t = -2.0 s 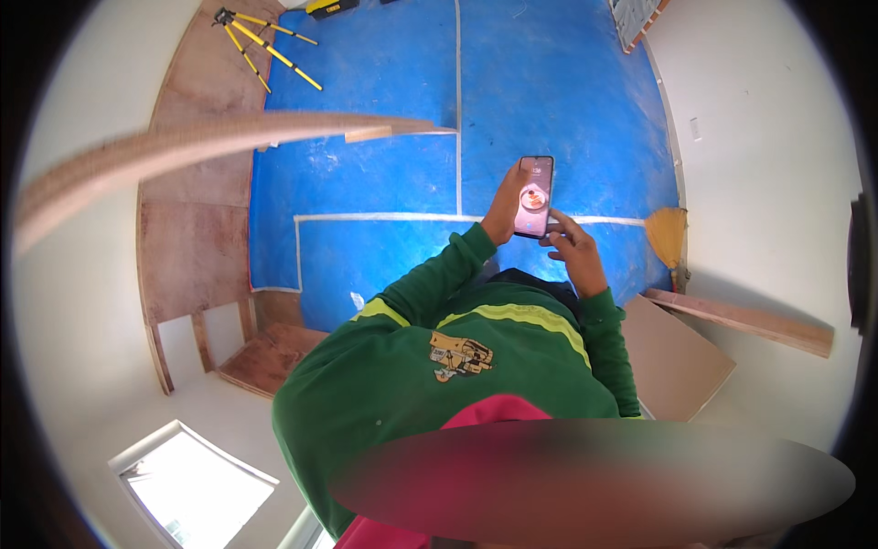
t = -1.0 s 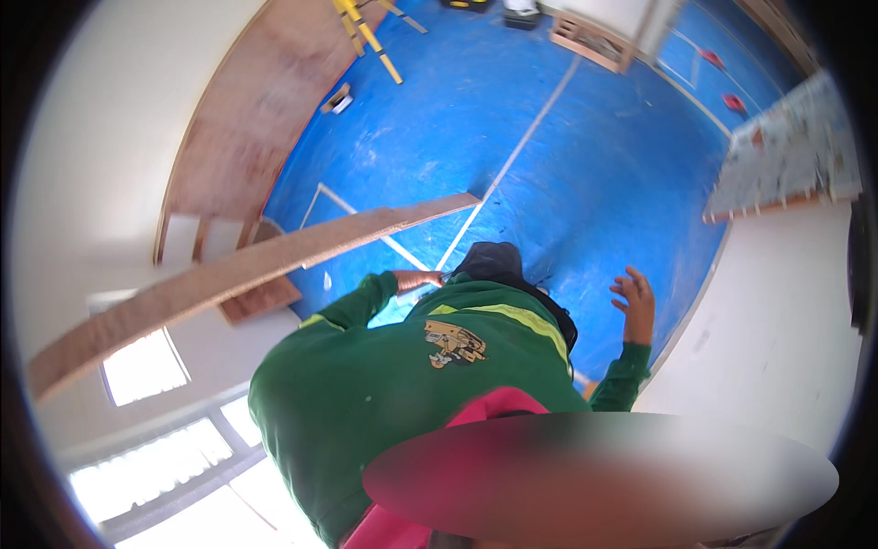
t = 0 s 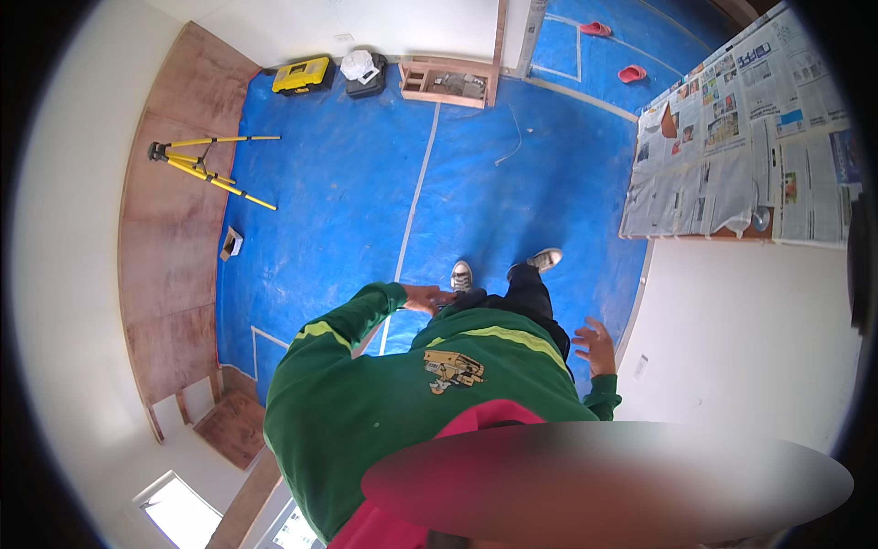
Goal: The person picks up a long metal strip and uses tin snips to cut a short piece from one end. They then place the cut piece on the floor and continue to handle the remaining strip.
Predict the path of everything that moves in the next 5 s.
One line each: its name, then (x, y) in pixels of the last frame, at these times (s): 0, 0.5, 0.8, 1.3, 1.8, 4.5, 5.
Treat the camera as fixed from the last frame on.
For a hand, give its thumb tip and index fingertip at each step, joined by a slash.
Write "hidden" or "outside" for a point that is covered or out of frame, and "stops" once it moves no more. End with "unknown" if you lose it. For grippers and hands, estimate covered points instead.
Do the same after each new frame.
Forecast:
smartphone: (436, 302) (479, 215) (517, 187) (558, 90) (553, 62) hidden hidden
left hand: (437, 319)/(456, 294) (500, 216)/(501, 203) (539, 175)/(545, 173) (576, 89)/(576, 97) (560, 55)/(564, 68) outside outside
right hand: (585, 330)/(585, 320) (643, 197)/(639, 191) (654, 168)/(648, 166) (661, 213)/(659, 217) (649, 153)/(647, 159) outside (668, 24)/(670, 27)

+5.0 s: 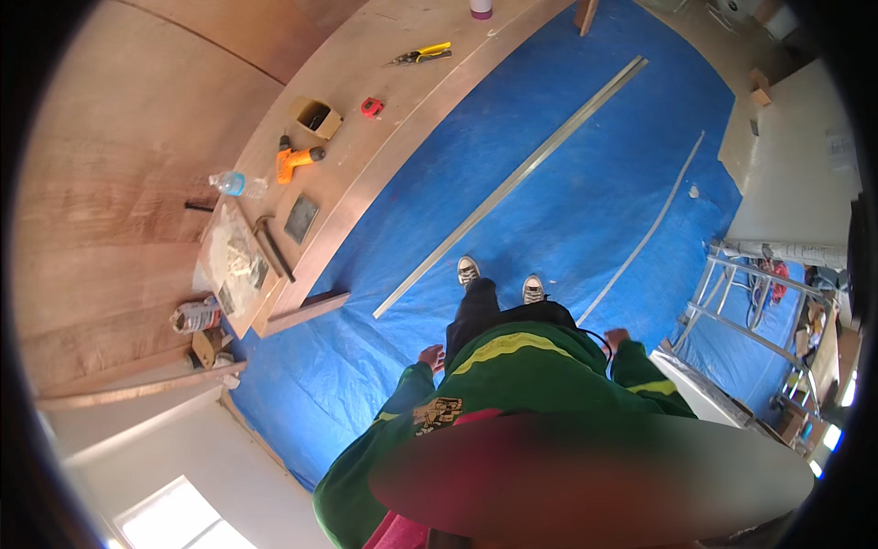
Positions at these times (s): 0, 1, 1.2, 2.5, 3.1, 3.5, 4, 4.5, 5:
long nested metal strips: (519, 174) (519, 174) (492, 205) (498, 228) (504, 243) (502, 233) (483, 166) (472, 160) (490, 99)
left hand: (442, 344)/(442, 342) (453, 263)/(439, 253) (455, 257)/(442, 246) (449, 292)/(435, 265) (406, 368)/(395, 357) (384, 373)/(372, 367) (398, 352)/(378, 347) (416, 315)/(393, 310) (450, 232)/(427, 224)
right hand: (597, 346)/(601, 344) (545, 292)/(567, 273) (549, 283)/(569, 265) (521, 197)/(510, 208) (513, 215)/(517, 221) (500, 219)/(506, 225) (467, 174)/(470, 171) (466, 150)/(469, 150) (590, 237)/(586, 232)

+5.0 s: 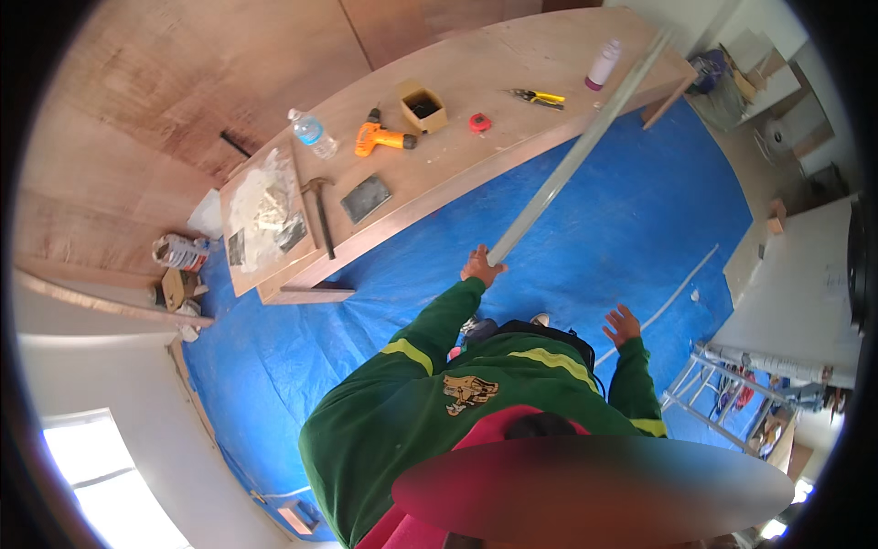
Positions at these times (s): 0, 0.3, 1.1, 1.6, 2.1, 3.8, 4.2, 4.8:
long nested metal strips: (572, 161) (570, 160) (559, 178) (571, 162) (557, 162) (531, 193) (549, 165) (563, 149)
yellow-handled tin snips: (539, 97) (539, 97) (539, 97) (539, 97) (539, 97) (572, 159) (566, 361) (492, 421)
left hand: (507, 267)/(485, 252) (498, 275)/(481, 255) (462, 316)/(446, 297) (451, 318)/(441, 300) (435, 302)/(424, 286) (433, 301)/(426, 288) (436, 293)/(427, 275) (438, 280)/(431, 261)
right hand: (622, 309)/(617, 304) (624, 390)/(619, 389) (603, 288)/(602, 289) (576, 233)/(575, 235) (586, 335)/(588, 335) (565, 165)/(564, 164) (552, 370)/(556, 372) (471, 422)/(472, 424)

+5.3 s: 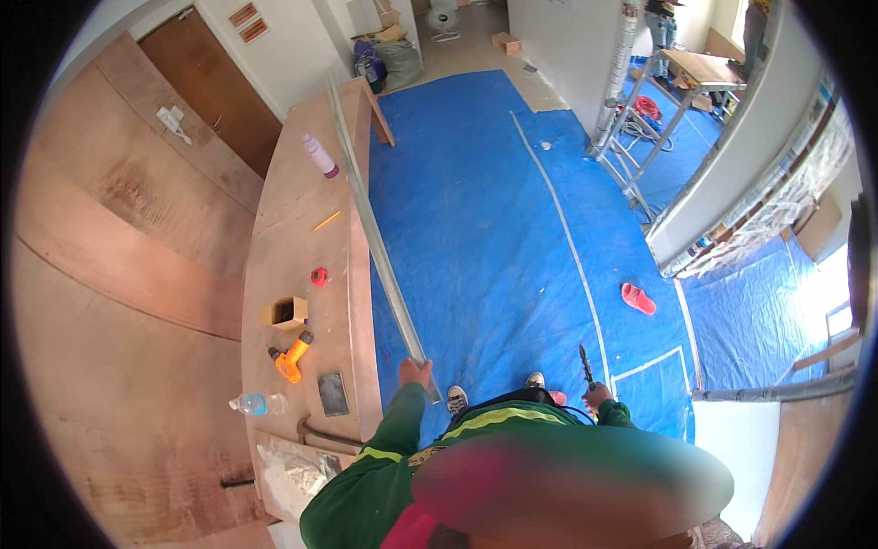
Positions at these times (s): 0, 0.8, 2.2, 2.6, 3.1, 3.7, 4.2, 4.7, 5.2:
long nested metal strips: (368, 220) (376, 240) (395, 226) (401, 232) (430, 263) (463, 280) (469, 298) (501, 302) (514, 311)
yellow-handled tin snips: (589, 375) (537, 376) (498, 357) (492, 379) (534, 460) (527, 457) (542, 463) (599, 458) (598, 488)
left hand: (432, 361)/(411, 361) (438, 338)/(442, 334) (390, 187)/(392, 192) (401, 199)/(403, 202) (443, 252)/(433, 251) (471, 261)/(455, 258) (471, 270)/(454, 264) (477, 213)/(486, 220) (499, 180)/(492, 190)
right hand: (580, 398)/(581, 397) (515, 400)/(524, 399) (479, 384)/(499, 369) (473, 406)/(483, 396) (512, 484)/(514, 482) (510, 476)/(508, 478) (524, 472)/(520, 472) (577, 466)/(572, 461) (588, 490)/(574, 481)

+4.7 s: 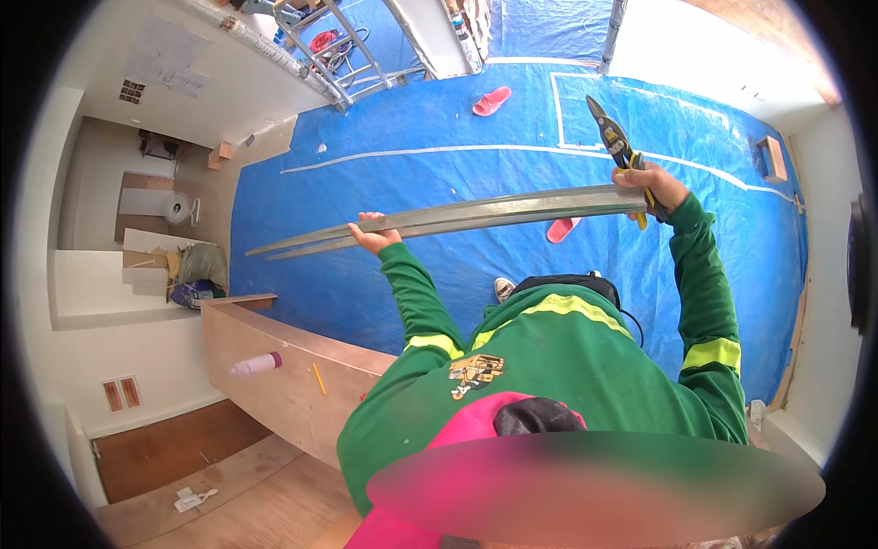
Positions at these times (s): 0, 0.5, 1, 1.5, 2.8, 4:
long nested metal strips: (432, 221) (440, 206) (407, 148) (396, 173) (463, 228) (511, 219)
yellow-handled tin snips: (620, 154) (653, 160) (652, 242) (642, 223) (659, 240) (677, 254)
left hand: (347, 225)/(358, 219) (320, 191)/(327, 202) (300, 152)/(293, 175) (351, 172)/(336, 194) (381, 234)/(385, 236) (636, 208)/(625, 181)
right hand: (622, 177)/(617, 183) (651, 169)/(639, 185) (634, 282)/(624, 269) (631, 222)/(621, 232) (658, 244)/(644, 242) (677, 269)/(663, 263)

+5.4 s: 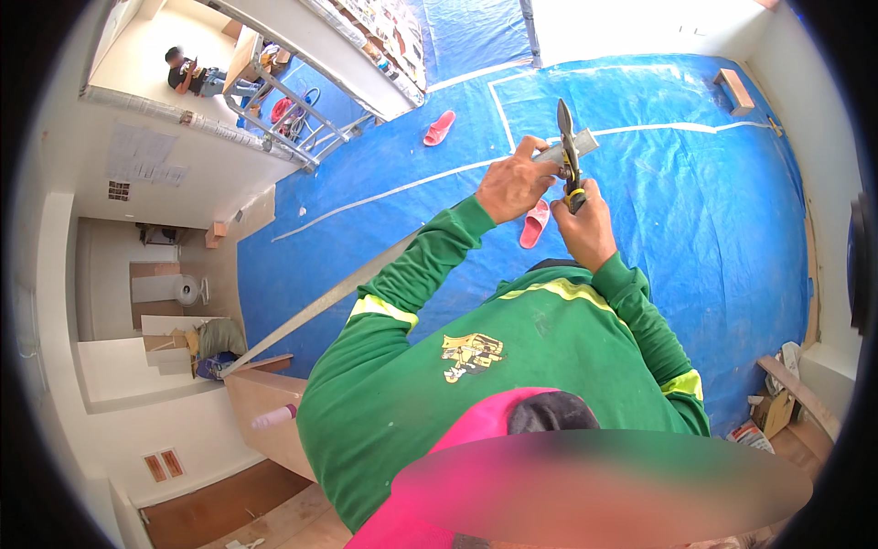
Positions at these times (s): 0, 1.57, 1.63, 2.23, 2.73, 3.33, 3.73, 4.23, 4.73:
long nested metal strips: (391, 255) (391, 268) (391, 268) (392, 257) (394, 258) (451, 259) (269, 360) (323, 312) (339, 257)
yellow-handled tin snips: (571, 165) (583, 177) (583, 177) (579, 161) (587, 183) (584, 216) (578, 212) (600, 221) (567, 196)
left hand: (550, 185)/(561, 173) (556, 203)/(571, 178) (557, 201)/(570, 175) (558, 188)/(569, 164) (559, 185)/(564, 158) (572, 196)/(580, 208) (580, 191)/(580, 200) (570, 182)/(557, 156) (518, 135)/(493, 107)
right hand: (560, 203)/(570, 195) (575, 213)/(585, 198) (574, 210)/(583, 197) (568, 194)/(581, 183) (589, 211)/(570, 196) (574, 241)/(576, 245) (567, 239)/(596, 228) (591, 253)/(596, 223) (580, 241)/(559, 216)

